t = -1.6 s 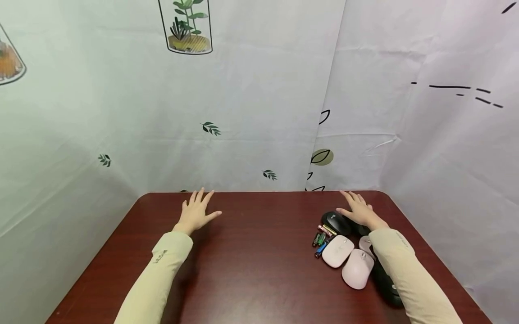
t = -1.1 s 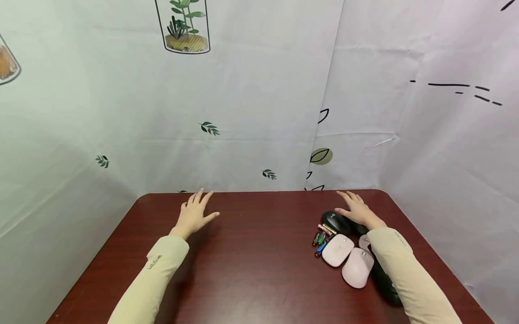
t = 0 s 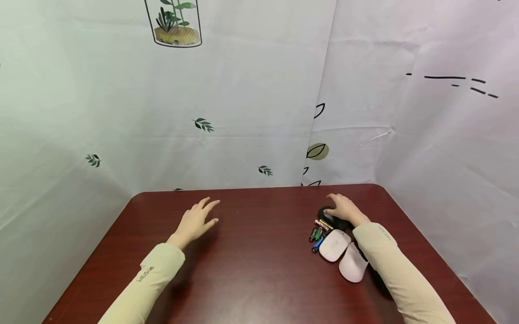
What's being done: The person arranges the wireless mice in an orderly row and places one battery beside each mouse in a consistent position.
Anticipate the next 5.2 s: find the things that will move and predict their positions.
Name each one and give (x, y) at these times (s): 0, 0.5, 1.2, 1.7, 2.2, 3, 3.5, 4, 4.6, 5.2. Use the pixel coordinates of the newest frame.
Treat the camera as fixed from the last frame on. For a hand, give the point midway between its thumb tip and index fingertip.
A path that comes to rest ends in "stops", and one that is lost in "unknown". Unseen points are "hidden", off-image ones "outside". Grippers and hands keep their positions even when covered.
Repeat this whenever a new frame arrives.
black wireless mouse: (331, 217) (331, 217) (332, 217) (331, 217) (330, 216) (315, 208) (289, 203) (255, 212) (224, 225) (206, 234)
left hand: (213, 212) (212, 212) (214, 217) (212, 227) (211, 230) (208, 230) (207, 230) (204, 231) (192, 230) (179, 233)
right hand: (324, 206) (323, 212) (325, 213) (324, 217) (322, 215) (310, 207) (285, 205) (250, 213) (214, 227) (196, 244)

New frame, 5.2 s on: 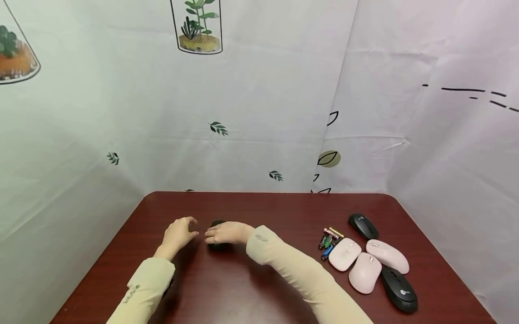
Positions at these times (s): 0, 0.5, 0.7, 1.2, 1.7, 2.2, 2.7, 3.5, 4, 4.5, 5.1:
left hand: (191, 232) (189, 235) (190, 232) (193, 228) (209, 226) (220, 233) stops
right hand: (207, 244) (207, 247) (207, 247) (210, 249) (227, 233) (247, 226) (267, 216) (304, 208) (342, 216) (367, 238) (376, 255)

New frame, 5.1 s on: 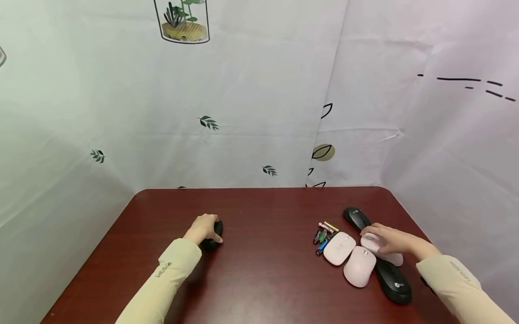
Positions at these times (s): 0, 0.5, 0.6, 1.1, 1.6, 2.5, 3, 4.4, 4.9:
pale pink wireless mouse: (382, 248) (381, 249) (381, 249) (382, 249) (384, 248) (362, 233) (337, 231) (269, 221) (257, 225)
right hand: (370, 248) (368, 252) (368, 252) (368, 251) (371, 247) (350, 223) (325, 220) (257, 211) (244, 216)

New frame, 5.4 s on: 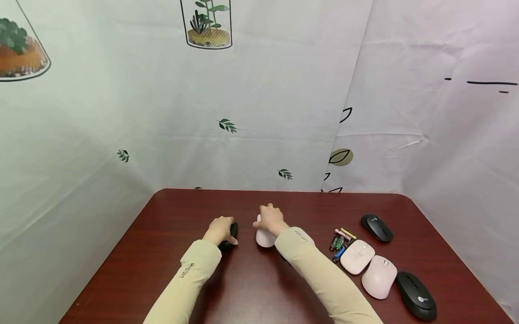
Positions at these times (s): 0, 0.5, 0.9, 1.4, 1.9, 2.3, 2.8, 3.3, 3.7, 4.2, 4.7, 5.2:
left hand: (231, 234) (231, 235) (231, 235) (231, 235) (231, 235) (230, 235) (230, 235) (230, 234) (230, 235) (230, 235) (231, 233) (246, 227)
right hand: (253, 220) (252, 224) (253, 224) (253, 225) (253, 225) (253, 227) (253, 225) (259, 225) (262, 226) (266, 232) (282, 239) (297, 238)

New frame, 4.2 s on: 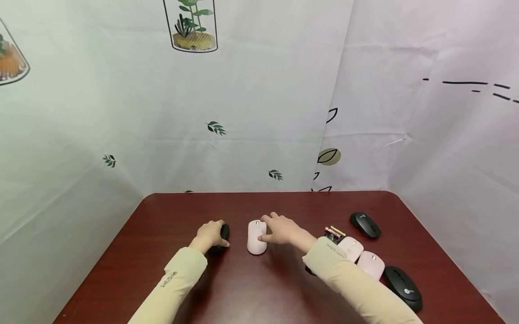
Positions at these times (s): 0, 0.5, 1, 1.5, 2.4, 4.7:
left hand: (221, 237) (222, 235) (237, 229) (247, 229) (258, 231) (259, 240)
right hand: (257, 233) (272, 239) (287, 237) (301, 228) (336, 226) (388, 282)

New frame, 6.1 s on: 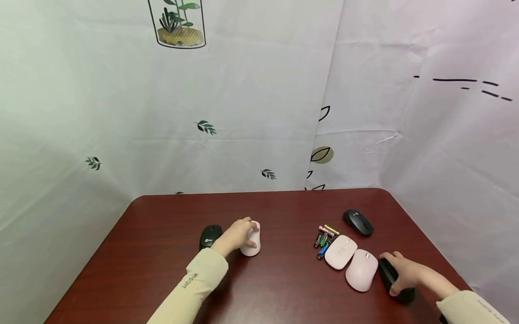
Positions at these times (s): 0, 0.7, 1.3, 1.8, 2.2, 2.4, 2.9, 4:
large black wireless mouse: hidden hidden (362, 241) (337, 234) (320, 233) (314, 231) (302, 233) (292, 237)

